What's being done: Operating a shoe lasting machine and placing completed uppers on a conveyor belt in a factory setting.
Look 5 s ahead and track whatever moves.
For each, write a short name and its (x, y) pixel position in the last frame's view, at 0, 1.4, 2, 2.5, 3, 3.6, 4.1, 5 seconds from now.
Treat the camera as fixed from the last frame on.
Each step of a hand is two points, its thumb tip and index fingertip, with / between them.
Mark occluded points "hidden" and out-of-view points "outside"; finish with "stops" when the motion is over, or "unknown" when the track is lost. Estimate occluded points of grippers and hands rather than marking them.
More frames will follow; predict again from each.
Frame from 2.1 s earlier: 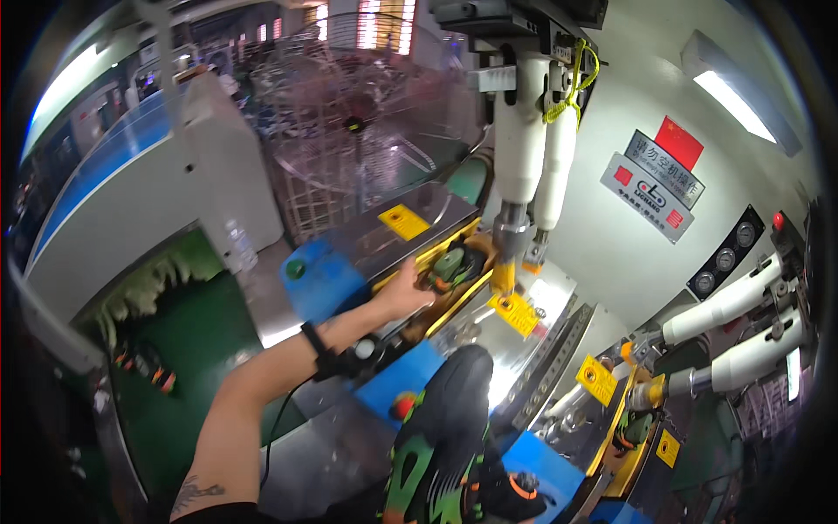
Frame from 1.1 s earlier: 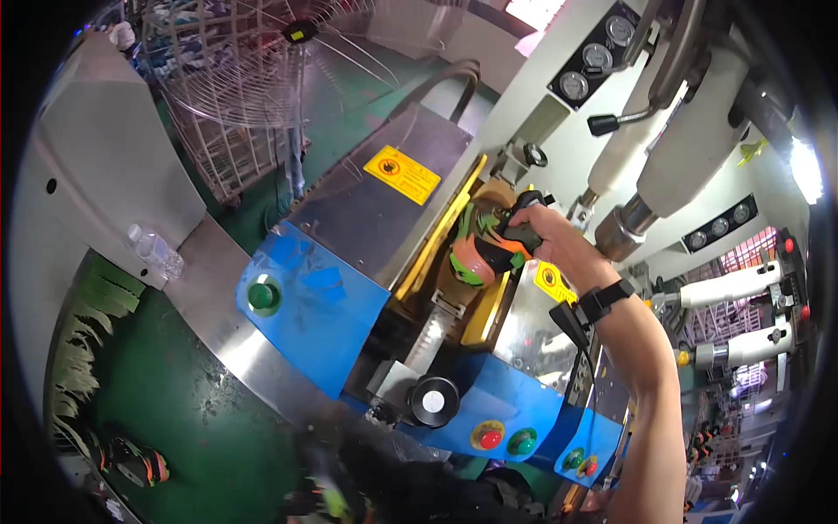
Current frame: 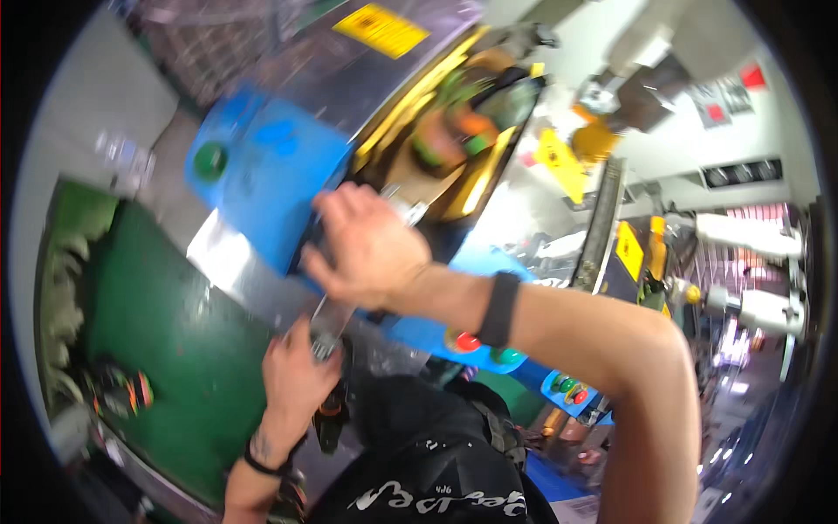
black and green sneaker: (330, 413) (330, 413) (330, 413) (330, 413) (330, 413) (330, 413) (330, 413) (328, 439)
black and green sneaker: (474, 115) (456, 115) (470, 108) stops
white press arm with lever: (687, 52) (687, 52) (687, 52) (687, 52) (702, 13) (722, 22) hidden hidden
metal heel slide with black knob: (343, 282) (403, 287) (350, 272) (388, 285) stops
left hand: (337, 344)/(313, 318) (339, 360)/(302, 333) (353, 324)/(319, 292) outside outside outside (618, 0)/outside (328, 460)/(312, 437)
right hand: (322, 263)/(329, 219) (454, 99)/(488, 92) (306, 261)/(299, 216) unknown

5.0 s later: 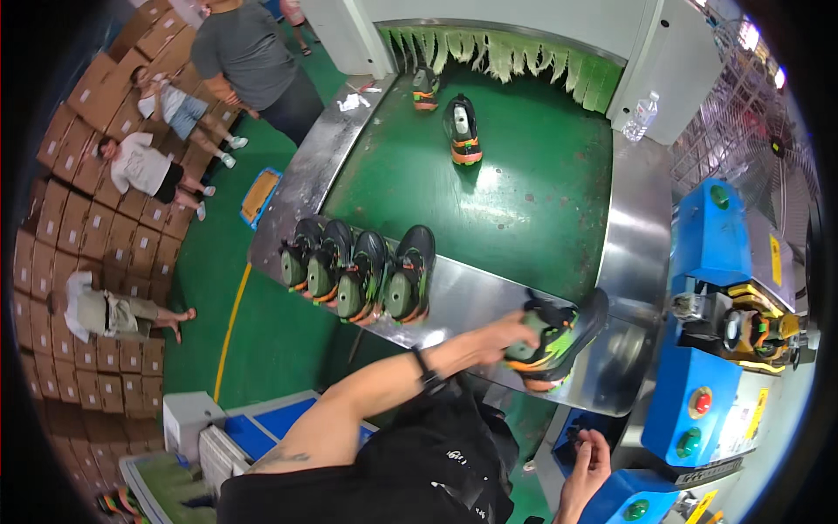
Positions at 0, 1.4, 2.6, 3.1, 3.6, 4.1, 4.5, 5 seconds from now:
black and green sneaker: (557, 341) (249, 211) outside stops
black and green sneaker: (363, 278) (360, 257) (206, 493) stops
black and green sneaker: (410, 275) (410, 275) (410, 275) (410, 275) (359, 239) (454, 457) (201, 452) (212, 450)
black and green sneaker: (327, 261) (327, 261) (327, 261) (327, 261) (379, 274) (443, 289) (285, 482) (281, 519)
left hand: (534, 345)/(542, 325) (225, 235)/(236, 226) (263, 516)/outside (277, 330)/(281, 332) (374, 325)/(391, 300) (407, 295)/(455, 296) (264, 497)/(298, 523) (266, 514)/outside
right hand: (578, 439)/(586, 424) (360, 277)/(387, 262) (211, 510)/(206, 520) (313, 291)/(356, 269) (370, 246)/(396, 226) (353, 495)/(413, 523) (183, 442)/(183, 451) (189, 439)/(179, 441)

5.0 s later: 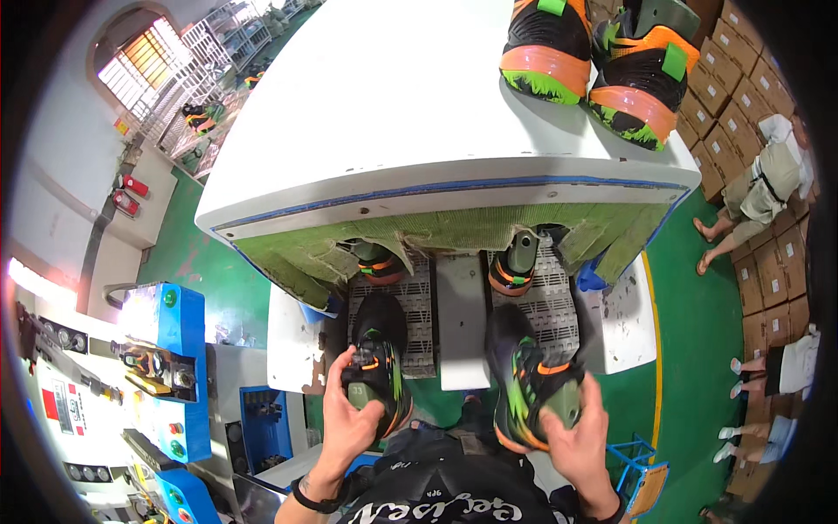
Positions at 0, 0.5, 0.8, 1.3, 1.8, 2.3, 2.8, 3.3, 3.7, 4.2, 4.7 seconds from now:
black and green sneaker: hidden hidden hidden hidden hidden hidden (164, 509) (164, 509) (164, 511) outside outside
black and green sneaker: (528, 380) (533, 311) (520, 283) hidden hidden hidden hidden hidden hidden hidden hidden
black and green sneaker: (378, 367) (372, 331) (371, 317) hidden hidden hidden hidden hidden hidden hidden hidden
black and green sneaker: outside outside outside outside outside outside outside (178, 501) (172, 501) (163, 509) (173, 506)
left hand: (376, 402)/(357, 352) (380, 362)/(358, 314) (397, 350)/(368, 306) (332, 435)/(296, 413) outside outside outside (181, 521)/outside (165, 514)/(159, 508) outside outside
right hand: (552, 409)/(583, 368) (550, 339)/(568, 314) (536, 307)/(537, 280) (285, 482)/(266, 441) outside outside outside (177, 481)/(177, 475) (168, 493)/(167, 482) (158, 501)/(157, 499) (164, 505)/(162, 502)

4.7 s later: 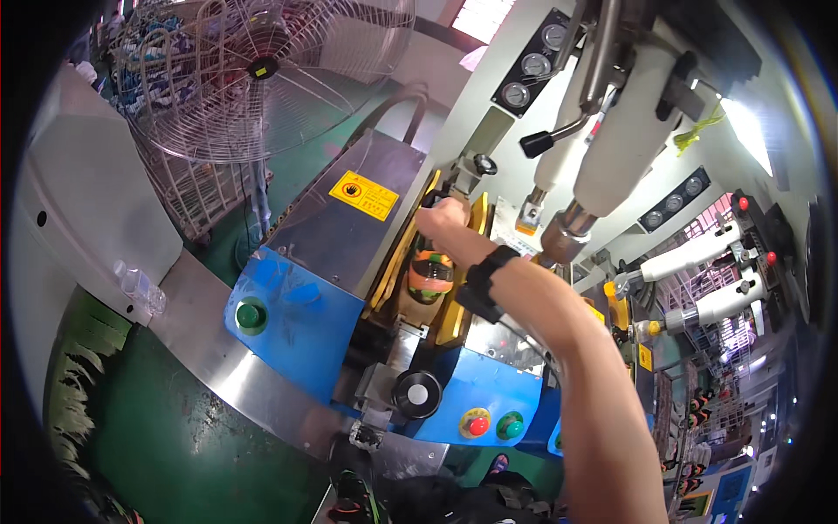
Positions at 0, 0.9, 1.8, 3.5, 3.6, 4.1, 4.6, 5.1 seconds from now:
black and green sneaker: (351, 495) (369, 518) outside outside outside hidden hidden hidden
left hand: outside/(328, 504) outside/(358, 509) outside outside outside unknown
right hand: (436, 220)/(439, 217) (438, 241)/(449, 241) (481, 485)/(494, 439) unknown

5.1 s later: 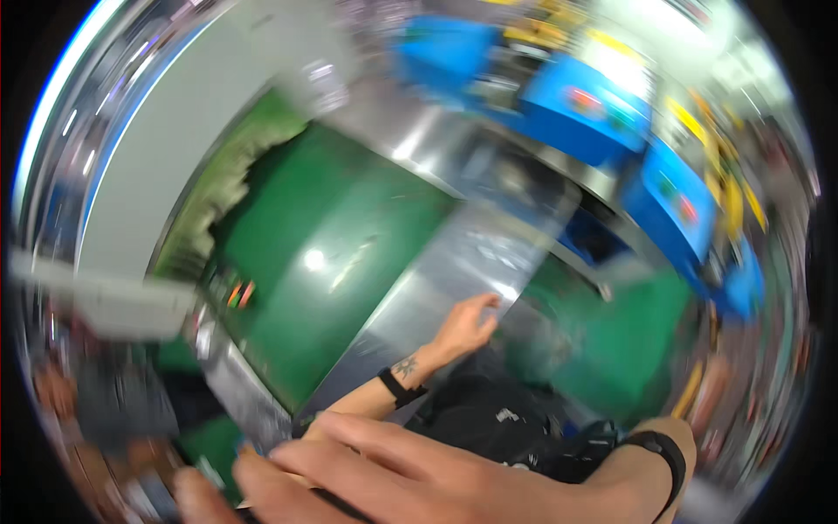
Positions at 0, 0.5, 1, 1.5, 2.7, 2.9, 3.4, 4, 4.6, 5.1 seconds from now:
black and green sneaker: (233, 290) (233, 290) (259, 289) (387, 266) (463, 203) (493, 209) (547, 212) (532, 207) (515, 179) (526, 218)
left hand: (483, 321)/(487, 307) (284, 337)/(271, 343) (286, 338)/(273, 344) (361, 282)/(343, 247) (489, 218)/(455, 193) (506, 212)/(468, 183) (551, 210)/(502, 175) (534, 200)/(490, 173) (530, 204)/(487, 166) (521, 225)/(514, 202)
right hand: outside/(249, 493) (250, 284)/(267, 255) (276, 280)/(273, 279) (450, 303)/(439, 261) (552, 251)/(538, 198) (561, 245)/(553, 207) (596, 256)/(587, 206) (585, 243)/(574, 200) (584, 244)/(573, 189) (581, 268)/(568, 210)

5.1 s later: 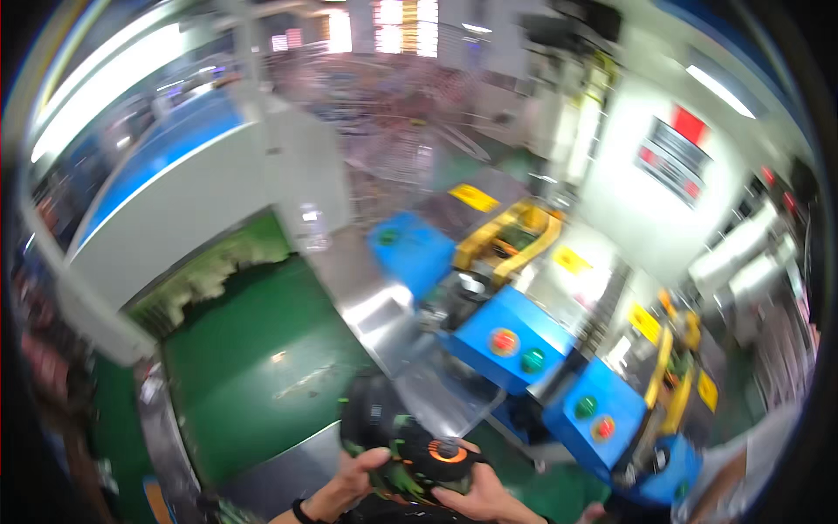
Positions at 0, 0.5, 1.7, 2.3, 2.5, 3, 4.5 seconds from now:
black and green sneaker: (513, 238) (513, 238) (347, 301) (395, 384) (395, 363) (395, 363) hidden
black and green sneaker: (399, 443) (499, 442) (516, 240) (521, 248) (517, 240) stops
white press arm with lever: (550, 111) (550, 111) (550, 111) (550, 111) (550, 111) (550, 111) (585, 130)
metal heel slide with black knob: (469, 286) (469, 286) (469, 286) (469, 286) (460, 285) (456, 268) (466, 259)
left hand: (388, 450)/(399, 424) (458, 401)/(441, 361) (317, 331)/(316, 318) (389, 411)/(383, 382) (425, 339)/(414, 311) (434, 314)/(425, 293) (564, 136)/(559, 142)
right hand: (433, 489)/(445, 441) (521, 482)/(528, 448) (526, 230)/(530, 233) (522, 242)/(530, 245) (472, 259)/(480, 244) (441, 274)/(444, 263) (647, 64)/(647, 78)

